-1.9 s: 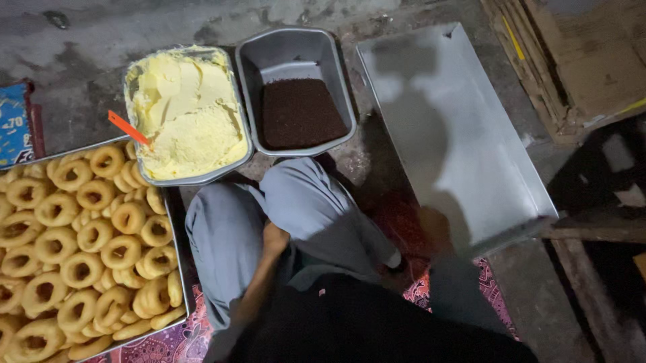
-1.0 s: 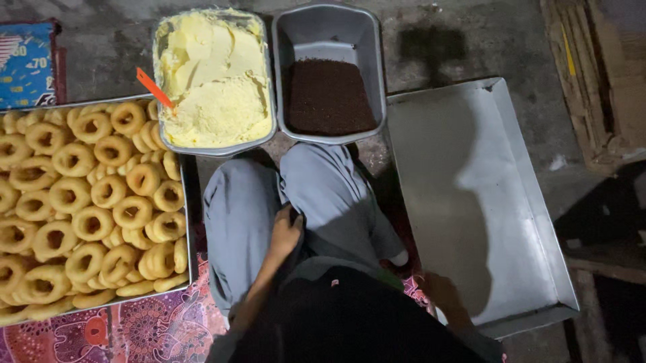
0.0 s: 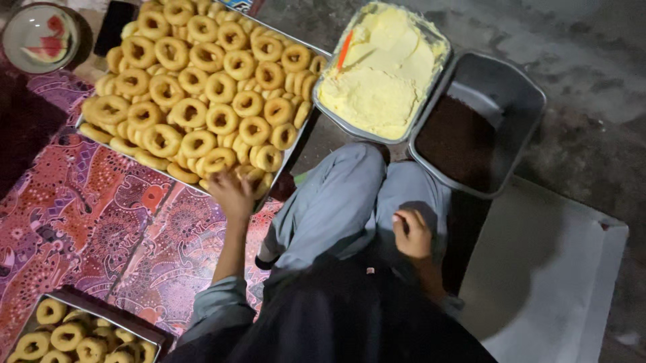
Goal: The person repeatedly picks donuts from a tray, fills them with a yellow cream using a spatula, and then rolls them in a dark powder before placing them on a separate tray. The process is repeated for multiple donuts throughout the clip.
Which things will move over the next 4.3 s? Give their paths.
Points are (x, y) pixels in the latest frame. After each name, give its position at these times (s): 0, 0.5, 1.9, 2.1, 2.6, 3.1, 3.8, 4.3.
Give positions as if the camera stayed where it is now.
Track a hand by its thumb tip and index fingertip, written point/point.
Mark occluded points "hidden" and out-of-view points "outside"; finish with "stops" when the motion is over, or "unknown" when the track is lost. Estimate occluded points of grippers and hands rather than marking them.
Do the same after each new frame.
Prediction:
golden ring donut: (248, 178) (217, 140) (342, 139) (340, 138) (363, 134) (450, 132) (468, 145) (519, 206)
golden ring donut: (219, 161) (207, 134) (399, 91) (351, 120) (391, 117) (468, 161) (481, 140) (520, 203)
left hand: (245, 175)/(220, 166) (215, 131)/(184, 133) (325, 124)/(343, 122) (329, 122)/(345, 119) (353, 128)/(365, 121) (442, 139)/(441, 135) (454, 138)/(459, 141) (311, 137)/(306, 131)
right hand: (396, 217)/(399, 212) (371, 203)/(370, 199) (375, 112)/(373, 104) (367, 118)/(365, 109) (384, 136)/(385, 120) (464, 167)/(471, 159) (489, 149)/(490, 147) (524, 208)/(521, 212)

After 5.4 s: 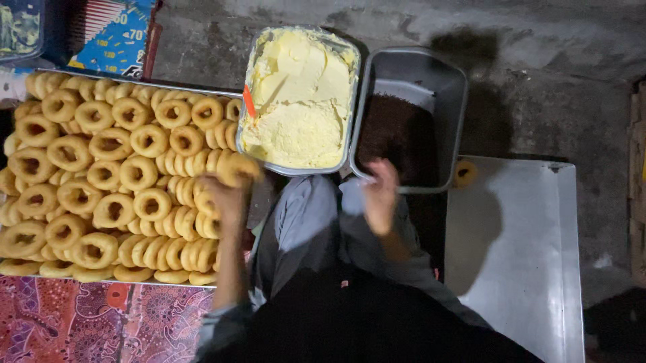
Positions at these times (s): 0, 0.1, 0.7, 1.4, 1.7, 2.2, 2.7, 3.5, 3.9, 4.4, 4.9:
golden ring donut: (232, 173) (299, 196) (277, 165) (277, 159) (281, 160) (291, 159) (290, 163) (369, 156) (384, 132) (429, 145) (485, 173)
golden ring donut: (242, 168) (300, 185) (290, 165) (322, 119) (317, 114) (321, 118) (295, 151) (407, 150) (422, 141) (437, 141) (486, 169)
left hand: (239, 174)/(213, 169) (291, 189)/(273, 179) (265, 161)/(275, 156) (253, 154)/(275, 143) (259, 153)/(280, 143) (266, 156)/(286, 146) (272, 155)/(291, 145) (356, 154)/(363, 152) (376, 136)/(380, 134) (395, 137)/(394, 135) (228, 197)/(225, 194)
right hand: (376, 184)/(379, 169) (324, 190)/(326, 170) (293, 173)/(293, 157) (315, 139)/(308, 129) (310, 136)/(303, 125) (311, 138)/(306, 131) (312, 157)/(306, 145) (402, 149)/(406, 139) (428, 141)/(424, 134) (450, 145)/(435, 137) (479, 168)/(483, 165)

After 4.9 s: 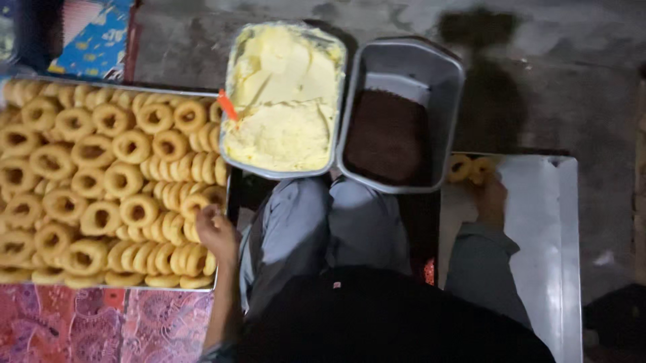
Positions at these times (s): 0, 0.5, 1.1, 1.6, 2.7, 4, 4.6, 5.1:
golden ring donut: (169, 145) (176, 155) (184, 168) (251, 192) (253, 188) (371, 142) (418, 150) (510, 180)
golden ring donut: (155, 117) (159, 124) (188, 163) (251, 189) (249, 179) (408, 154) (428, 147) (513, 176)
left hand: (220, 207)/(217, 204) (175, 130)/(157, 132) (207, 162)/(174, 157) (235, 186)/(253, 176) (233, 181)/(255, 170) (366, 145)/(368, 138) (390, 145)/(386, 139) (235, 207)/(232, 200)
right hand: (478, 165)/(483, 162) (493, 159)/(509, 160) (307, 177)/(309, 166) (262, 217)/(263, 203) (268, 177)/(258, 166) (415, 157)/(416, 146) (445, 149)/(436, 140) (523, 174)/(522, 167)

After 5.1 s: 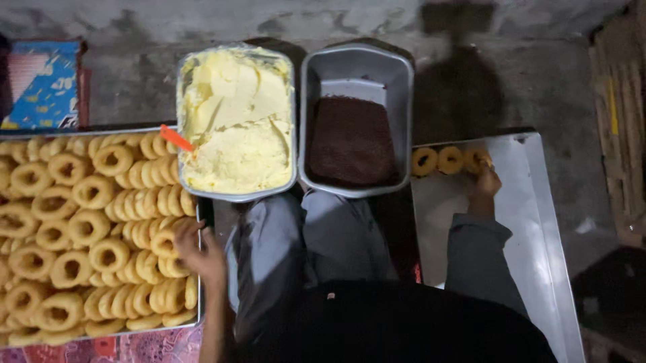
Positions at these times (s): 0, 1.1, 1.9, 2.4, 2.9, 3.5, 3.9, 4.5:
orange spatula: (178, 139) (178, 139) (178, 139) (178, 139) (212, 130) (274, 74) (264, 127) (270, 146)
golden ring donut: (475, 161) (458, 161) stops
golden ring donut: (477, 157) (459, 158) stops
golden ring donut: (109, 256) (100, 217) (211, 228) (220, 231) (266, 210) (263, 213) (262, 214) (261, 219)
golden ring donut: (89, 227) (111, 208) (210, 226) (218, 228) (255, 221) (255, 225) (254, 226) (254, 232)
left hand: (206, 231)/(201, 224) (116, 211)/(91, 217) (211, 226)/(201, 229) (215, 231)/(210, 216) (250, 224)/(249, 201) (248, 226)/(243, 201) (250, 228)/(244, 201) (251, 233)/(243, 206)
right hand: (486, 154)/(484, 147) (359, 160)/(368, 152) (236, 215)/(234, 208) (179, 192)/(175, 187) (228, 114)/(235, 112) (292, 76)/(281, 72) (272, 125)/(266, 120) (300, 163)/(278, 152)

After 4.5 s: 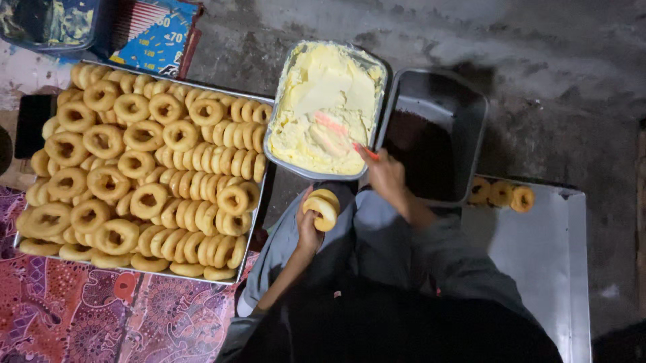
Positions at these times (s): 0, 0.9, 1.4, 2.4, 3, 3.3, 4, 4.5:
orange spatula: (350, 141) (338, 149) (323, 134) (275, 119) stops
golden ring donut: (325, 204) (309, 213) (264, 208) (286, 185) (295, 178) (296, 177) (326, 174) (416, 162)
golden ring donut: (319, 213) (306, 219) (270, 205) (312, 157) (322, 139) (329, 129) (364, 158) (451, 166)
left hand: (316, 213)/(312, 187) (301, 218)/(297, 206) (268, 207)/(255, 200) (276, 185)/(282, 178) (276, 181)/(288, 170) (277, 180)/(290, 169) (306, 175)/(322, 166) (402, 164)/(402, 156)
right hand: (375, 163)/(359, 147) (357, 176)/(348, 159) (335, 141)/(326, 132) (316, 163)/(316, 149) (318, 162)/(312, 146) (320, 155)/(314, 142) (354, 180)/(351, 167) (446, 172)/(446, 165)

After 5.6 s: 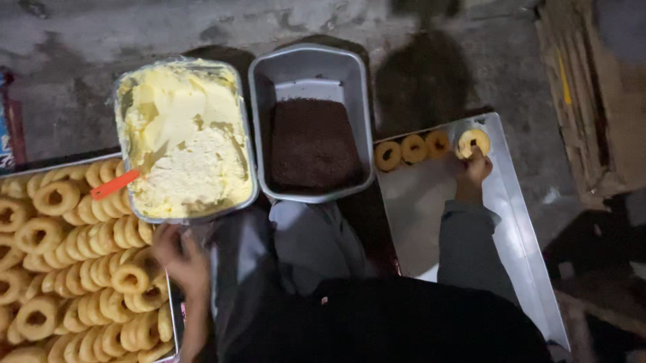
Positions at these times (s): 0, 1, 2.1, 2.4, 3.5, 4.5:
golden ring donut: (471, 148) (446, 144) stops
golden ring donut: (473, 143) (447, 141) stops
golden ring donut: (130, 279) (36, 312) (178, 268) (175, 250) (173, 238) (292, 160)
golden ring donut: (37, 318) (13, 331) (174, 269) (172, 183) (180, 178) (325, 154)
left hand: (189, 234)/(178, 227) (37, 309)/(9, 335) (143, 261)/(168, 241) (135, 256)/(166, 236) (140, 250)/(160, 225) (288, 159)/(281, 148)
right hand: (476, 137)/(475, 134) (419, 155)/(433, 150) (200, 270)/(194, 255) (185, 197)/(171, 191) (187, 202)/(174, 195) (332, 152)/(332, 144)

